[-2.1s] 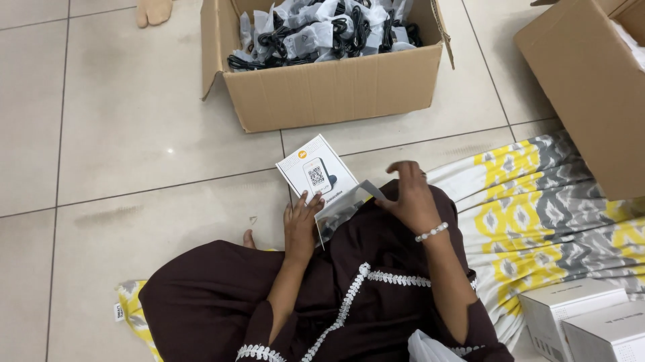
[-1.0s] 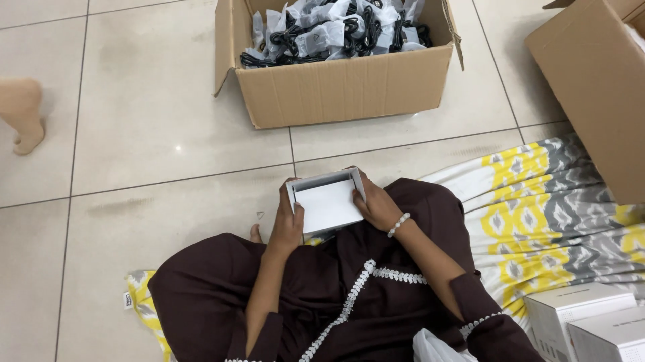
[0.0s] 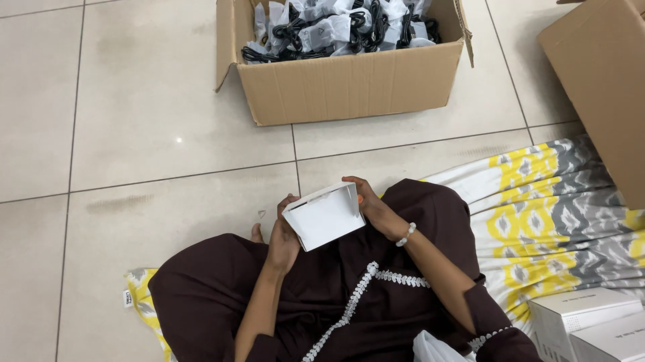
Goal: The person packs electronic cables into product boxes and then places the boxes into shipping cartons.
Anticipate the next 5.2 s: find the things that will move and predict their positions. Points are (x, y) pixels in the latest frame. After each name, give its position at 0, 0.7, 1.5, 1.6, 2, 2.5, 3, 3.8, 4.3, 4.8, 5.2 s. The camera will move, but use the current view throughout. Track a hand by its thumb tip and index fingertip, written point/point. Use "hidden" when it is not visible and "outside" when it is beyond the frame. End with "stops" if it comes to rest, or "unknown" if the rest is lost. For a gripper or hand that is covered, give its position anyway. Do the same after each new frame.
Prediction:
white product box with QR code picture: (324, 216) (324, 203) (331, 211) (328, 207) (318, 180) (333, 165) outside hidden hidden hidden hidden
white product box with QR code picture: hidden hidden hidden hidden hidden hidden hidden outside outside (644, 256) (411, 209)
left hand: (285, 212)/(298, 198) (297, 210)/(281, 188) (310, 208)/(303, 200) (316, 212)/(300, 199) (346, 224)/(306, 200) (305, 205)/(287, 179) (245, 254)/(241, 242) (443, 238)/(451, 236) outside (531, 282)/(529, 236) (329, 232)/(308, 174)
right hand: (359, 194)/(345, 181) (355, 192)/(354, 173) (353, 183)/(349, 176) (343, 199)/(346, 171) (365, 173)/(361, 159) (357, 170)/(368, 158) (229, 239)/(221, 224) outside outside (638, 309)/outside (447, 222)/(440, 185)

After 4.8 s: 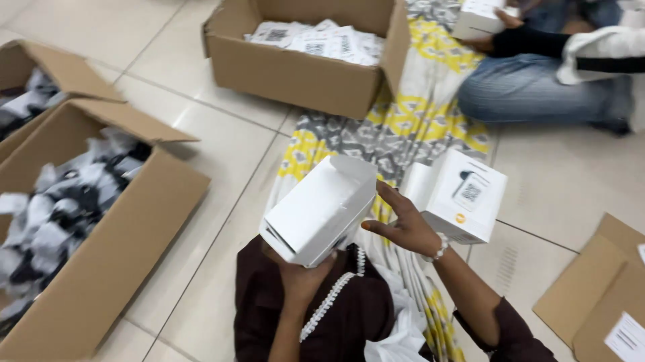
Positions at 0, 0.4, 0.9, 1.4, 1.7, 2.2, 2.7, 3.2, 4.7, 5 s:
white product box with QR code picture: (319, 209) outside outside outside outside outside outside outside outside outside
left hand: (334, 257)/(300, 234) outside outside (244, 348)/(185, 333) outside outside outside outside outside outside
right hand: (366, 224)/(366, 183) (214, 321)/(183, 302) (191, 350)/(176, 327) (196, 329)/(190, 315) (185, 330)/(181, 323) (201, 350)/(204, 304) (207, 356)/(204, 309) outside/(205, 309) (197, 358)/(189, 360) (187, 356)/(183, 358)

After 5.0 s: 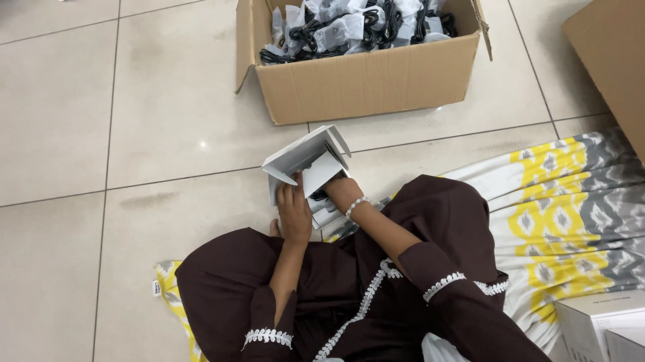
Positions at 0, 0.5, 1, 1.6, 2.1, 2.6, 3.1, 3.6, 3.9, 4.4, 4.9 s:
white product box with QR code picture: (312, 188) (317, 178) (314, 175) (312, 176) (319, 181) (316, 176) (316, 180) stops
black cable with plastic-wrapped adapter: (322, 194) (323, 189) (323, 192) (324, 193) (414, 30) (443, 20) (443, 20) (443, 20) (443, 20) (443, 20) hidden
left hand: (303, 193)/(299, 171) (299, 197)/(298, 174) (304, 199)/(302, 175) (302, 200)/(301, 176) (304, 201)/(301, 176) (302, 196)/(301, 169) (305, 210)/(305, 180) (317, 203)/(290, 178) (317, 211)/(294, 176) (314, 218)/(298, 173) (308, 223)/(297, 175)
right hand: (330, 191)/(326, 188) (328, 187)/(323, 177) (328, 190)/(322, 181) (330, 203)/(326, 184) (425, 17)/(418, 17) (348, 195)/(345, 189) (348, 188)/(351, 161) (350, 185)/(359, 180) (352, 184)/(362, 178) (356, 203)/(359, 169) (352, 212)/(352, 182)

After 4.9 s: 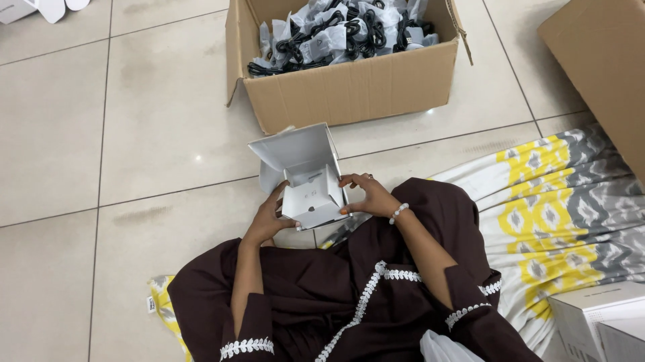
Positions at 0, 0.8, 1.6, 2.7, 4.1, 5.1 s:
white product box with QR code picture: (308, 189) (314, 190) (319, 193) (323, 196) (308, 188) (301, 185)
left hand: (299, 228)/(288, 181) (301, 231)/(294, 182) (303, 230)/(299, 185) (327, 237)/(315, 190) (315, 217)/(291, 199) (332, 211)/(312, 170)
right hand: (343, 216)/(341, 187) (348, 208)/(333, 165) (354, 211)/(334, 175) (358, 217)/(339, 174) (344, 199)/(339, 164) (336, 192)/(328, 165)

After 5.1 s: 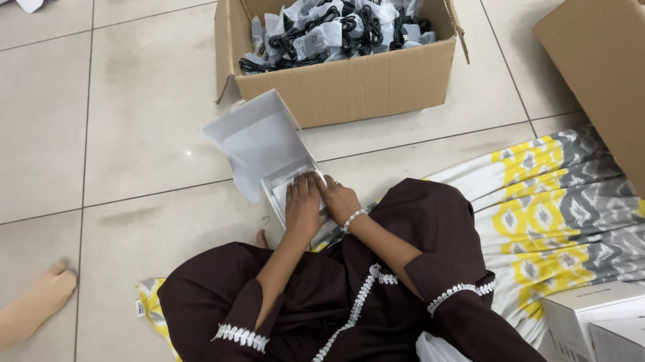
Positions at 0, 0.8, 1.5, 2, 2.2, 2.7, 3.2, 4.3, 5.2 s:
white product box with QR code picture: (292, 189) (288, 200) (294, 202) (304, 200) (296, 199) (295, 209) (305, 212) (304, 188) (317, 210)
left hand: (324, 215)/(303, 174) (300, 211)/(298, 193) (278, 223)/(238, 220) (282, 205)/(282, 203) (286, 208)/(286, 206) (275, 220)/(278, 218) (300, 253)/(244, 215) (273, 211)/(274, 191) (306, 229)/(280, 189)
right hand: (328, 196)/(319, 168) (329, 212)/(323, 178) (319, 200)/(332, 155) (325, 197)/(330, 195) (322, 199)/(326, 179) (329, 206)/(324, 180) (342, 241)/(353, 175) (334, 199)/(325, 177) (341, 215)/(341, 176)

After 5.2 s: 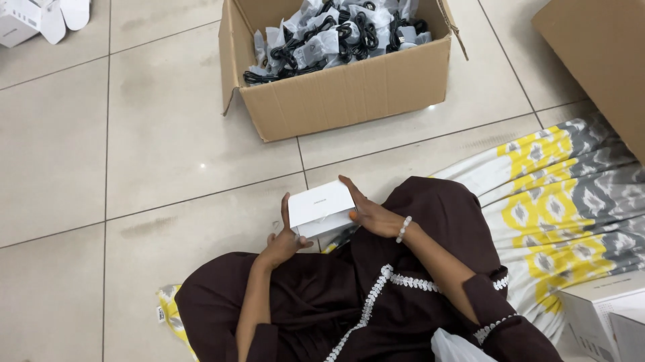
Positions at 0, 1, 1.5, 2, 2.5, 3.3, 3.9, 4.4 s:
white product box with QR code picture: (321, 209) (358, 175) (357, 177) (119, 250) outside hidden hidden hidden
white product box with QR code picture: hidden hidden hidden hidden hidden outside (400, 188) (338, 186)
left hand: (312, 228)/(286, 191) (353, 224)/(333, 203) (350, 260)/(340, 240) (349, 261)/(342, 248) (355, 257)/(356, 250) (631, 269)/(601, 239) (382, 180)/(364, 156) (316, 184)/(293, 170)
right hand: (346, 214)/(344, 175) (382, 172)/(398, 157) (384, 169)/(399, 156) (192, 235)/(205, 194) (314, 258)/(300, 241) outside (451, 202)/(457, 174) (361, 189)/(397, 169)

